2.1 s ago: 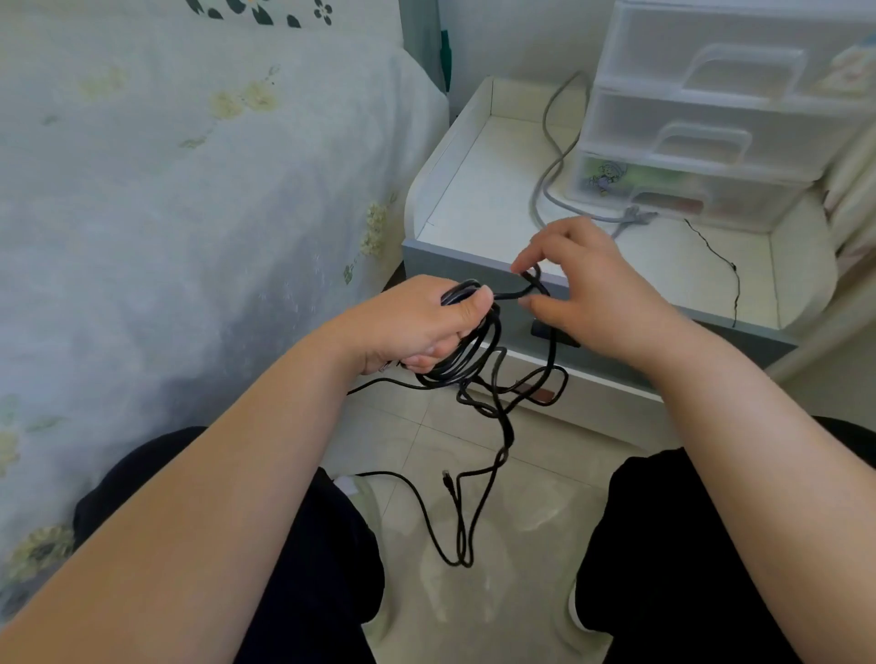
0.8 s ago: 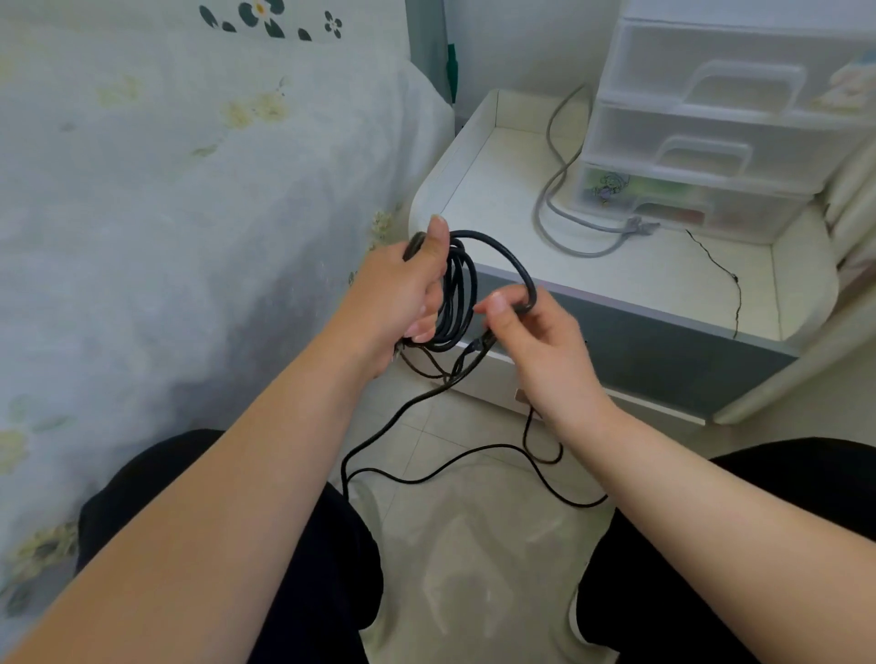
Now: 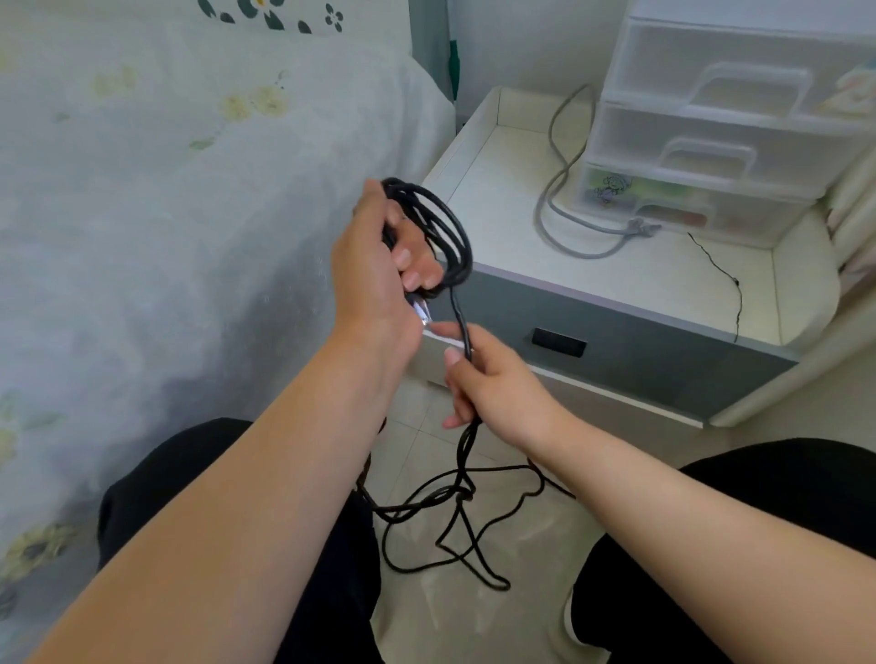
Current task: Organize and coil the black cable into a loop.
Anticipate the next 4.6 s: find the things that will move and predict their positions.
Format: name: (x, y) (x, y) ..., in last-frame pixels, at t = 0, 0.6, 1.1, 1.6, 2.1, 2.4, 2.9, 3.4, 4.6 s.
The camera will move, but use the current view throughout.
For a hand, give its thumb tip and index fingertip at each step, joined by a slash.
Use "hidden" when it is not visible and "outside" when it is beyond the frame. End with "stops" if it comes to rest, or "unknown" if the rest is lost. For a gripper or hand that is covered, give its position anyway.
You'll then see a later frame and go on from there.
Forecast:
long black cable: (441, 240) (458, 199) (460, 241) (487, 344) (431, 322) (466, 320) (434, 300) (315, 222) (380, 243)
left hand: (380, 187)/(396, 226) (528, 234)/(480, 226) (536, 291)/(475, 280) (533, 401)/(467, 371) (442, 257)/(417, 302) (499, 320)/(460, 348) (430, 241)/(415, 290) (222, 153)/(265, 191) (294, 168)/(330, 223)
right hand: (446, 351)/(428, 327) (467, 342)/(452, 342) (474, 354)/(479, 336) (487, 369)/(510, 334) (546, 273)/(578, 234) (480, 300)/(499, 333) (586, 262)/(595, 303) (547, 329)/(585, 373) (495, 365)/(502, 372)

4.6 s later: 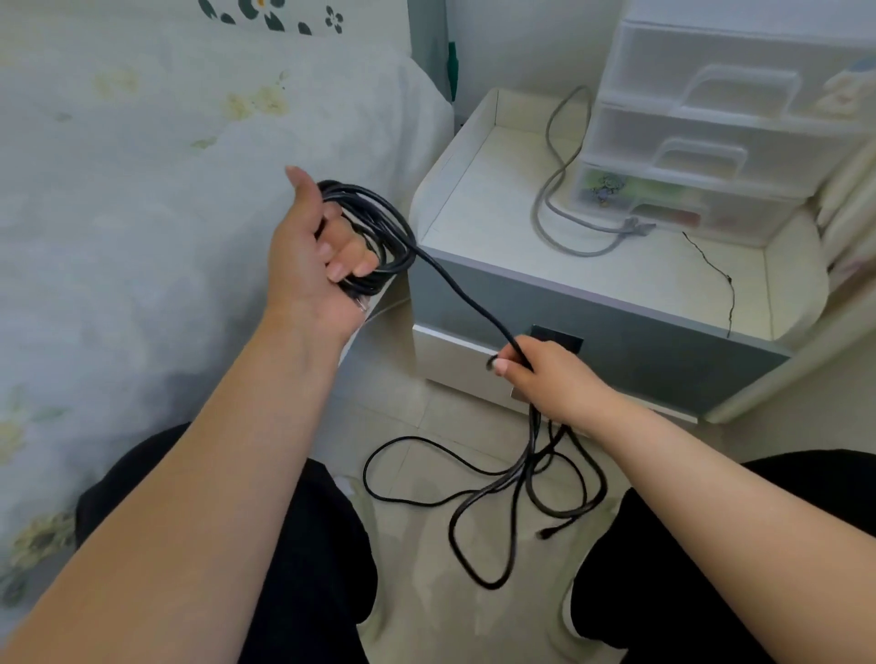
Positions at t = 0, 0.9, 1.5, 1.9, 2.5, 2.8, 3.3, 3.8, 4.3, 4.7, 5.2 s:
long black cable: (381, 240) (497, 344) (510, 281) (435, 235) (404, 237) (431, 251) (490, 362) (518, 322) (486, 319) (444, 283) (402, 314)
left hand: (298, 166)/(333, 220) (508, 265)/(500, 341) (464, 222)/(485, 261) (376, 203)/(395, 203) (338, 205)/(365, 208) (412, 192)/(441, 235) (513, 280)/(497, 351) (531, 256)/(521, 328) (516, 342)/(503, 346) (460, 325)/(457, 291) (389, 287)/(389, 297)
right hand: (493, 360)/(500, 367) (593, 244)/(589, 305) (547, 278)/(528, 332) (438, 383)/(442, 395) (439, 405)/(426, 367) (469, 361)/(452, 341) (493, 328)/(487, 310) (524, 285)/(509, 289) (516, 305)/(509, 342) (488, 381)/(490, 383) (594, 262)/(612, 313)

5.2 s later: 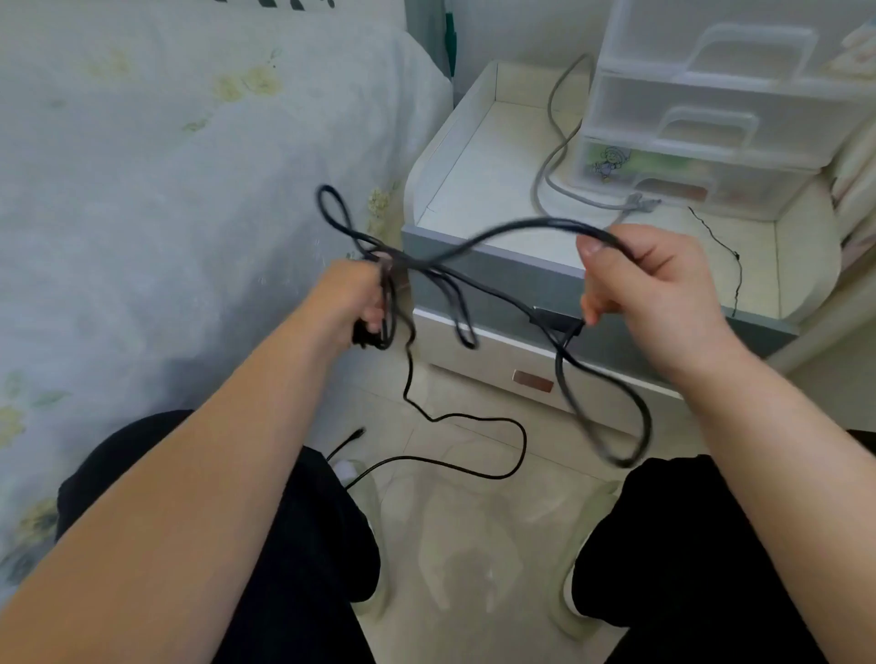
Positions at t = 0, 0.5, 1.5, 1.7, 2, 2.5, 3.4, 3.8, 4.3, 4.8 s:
long black cable: (390, 294) (364, 279) (408, 245) (397, 249) (353, 269) (373, 250) (407, 251) (470, 339) (471, 260) (455, 235)
left hand: (381, 268)/(380, 278) (344, 249)/(339, 253) (459, 263)/(431, 276) (419, 232)/(408, 268) (316, 225)/(310, 230) (336, 185)/(334, 215) (438, 250)/(407, 275) (484, 256)/(452, 317) (403, 168)/(423, 231) (382, 175)/(397, 210)
right hand: (582, 235)/(603, 289) (581, 431)/(541, 374) (480, 283)/(483, 308) (553, 235)/(556, 282) (528, 365)/(544, 394) (509, 399)/(530, 416) (480, 271)/(492, 288) (505, 274)/(507, 272) (507, 288)/(494, 288) (552, 251)/(526, 246)

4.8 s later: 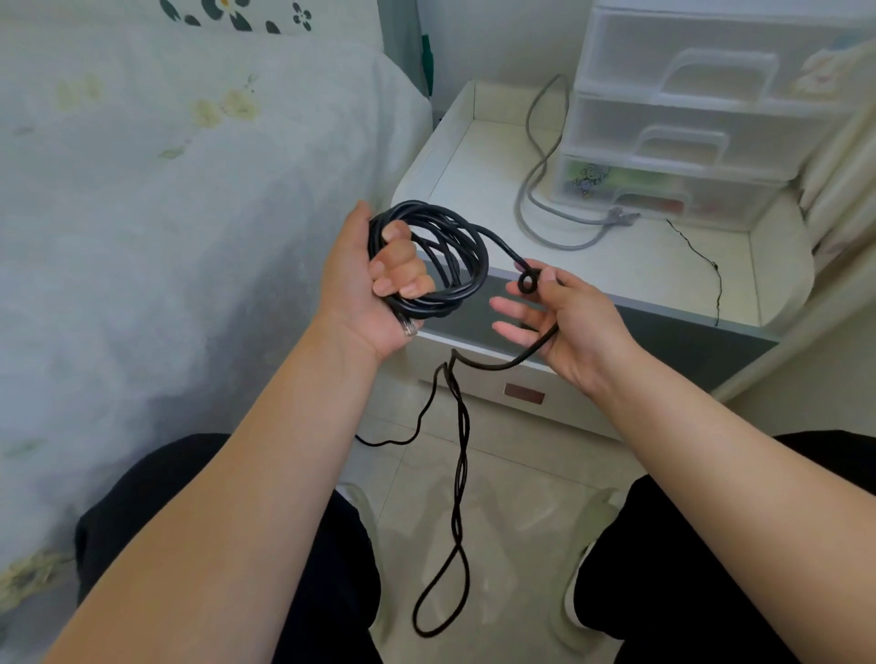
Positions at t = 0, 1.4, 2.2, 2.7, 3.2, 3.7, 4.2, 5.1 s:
long black cable: (445, 260) (417, 238) (389, 198) (441, 230) (478, 328) (438, 274) (472, 348) (459, 271)
left hand: (370, 204)/(387, 240) (335, 205)/(360, 230) (423, 198)/(433, 228) (526, 285)/(459, 262) (469, 237)/(469, 332) (475, 298)/(440, 308) (501, 291)/(454, 330) (376, 201)/(407, 247)
right hand: (541, 271)/(515, 267) (477, 287)/(461, 301) (445, 329)/(433, 319) (465, 356)/(445, 351) (504, 296)/(490, 272) (529, 273)/(509, 233) (546, 254)/(537, 264) (488, 327)/(474, 343)

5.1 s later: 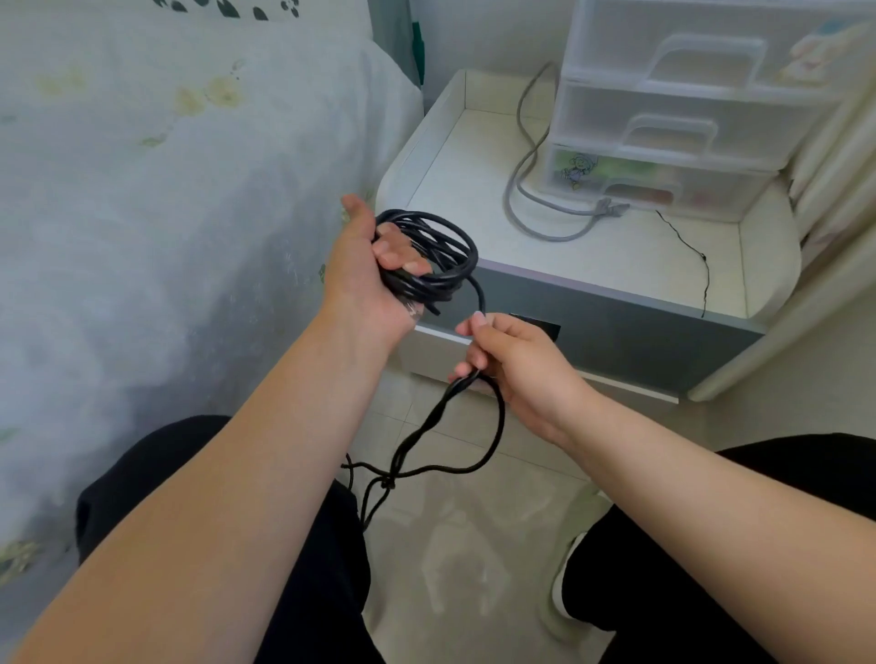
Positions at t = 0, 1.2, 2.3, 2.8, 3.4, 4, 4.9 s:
long black cable: (438, 260) (430, 209) (429, 354) (439, 364) (438, 352) (457, 324) (456, 374)
left hand: (353, 188)/(383, 235) (474, 190)/(458, 225) (429, 260)/(439, 315) (418, 297)/(438, 325) (419, 279)/(442, 311) (431, 268)/(466, 314) (495, 295)/(459, 359)
right hand: (468, 317)/(454, 334) (466, 366)/(425, 326) (433, 341)/(441, 331) (437, 334)/(439, 329) (438, 350)/(447, 314) (460, 357)/(458, 330) (518, 309)/(520, 297)

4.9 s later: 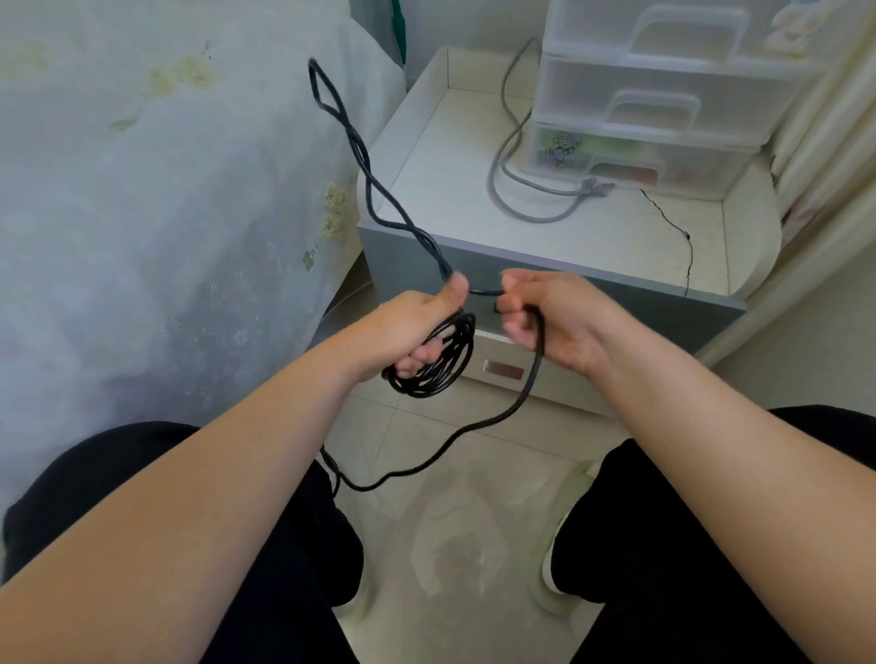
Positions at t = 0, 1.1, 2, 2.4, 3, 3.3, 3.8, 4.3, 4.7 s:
long black cable: (441, 356) (408, 254) (419, 353) (439, 345) (407, 244) (413, 236) (423, 300) (438, 276) (397, 204)
left hand: (477, 275)/(443, 341) (431, 264)/(417, 284) (449, 298)/(389, 330) (453, 290)/(400, 333) (343, 157)/(346, 217) (357, 150)/(358, 210) (428, 250)/(386, 293) (401, 194)/(373, 256) (306, 125)/(324, 187)
right hand: (501, 290)/(503, 277) (435, 230)/(450, 159) (553, 251)/(508, 225) (469, 273)/(478, 278) (442, 306)/(427, 281) (481, 240)/(455, 245) (520, 274)/(508, 275) (582, 189)/(574, 186) (466, 275)/(459, 264)

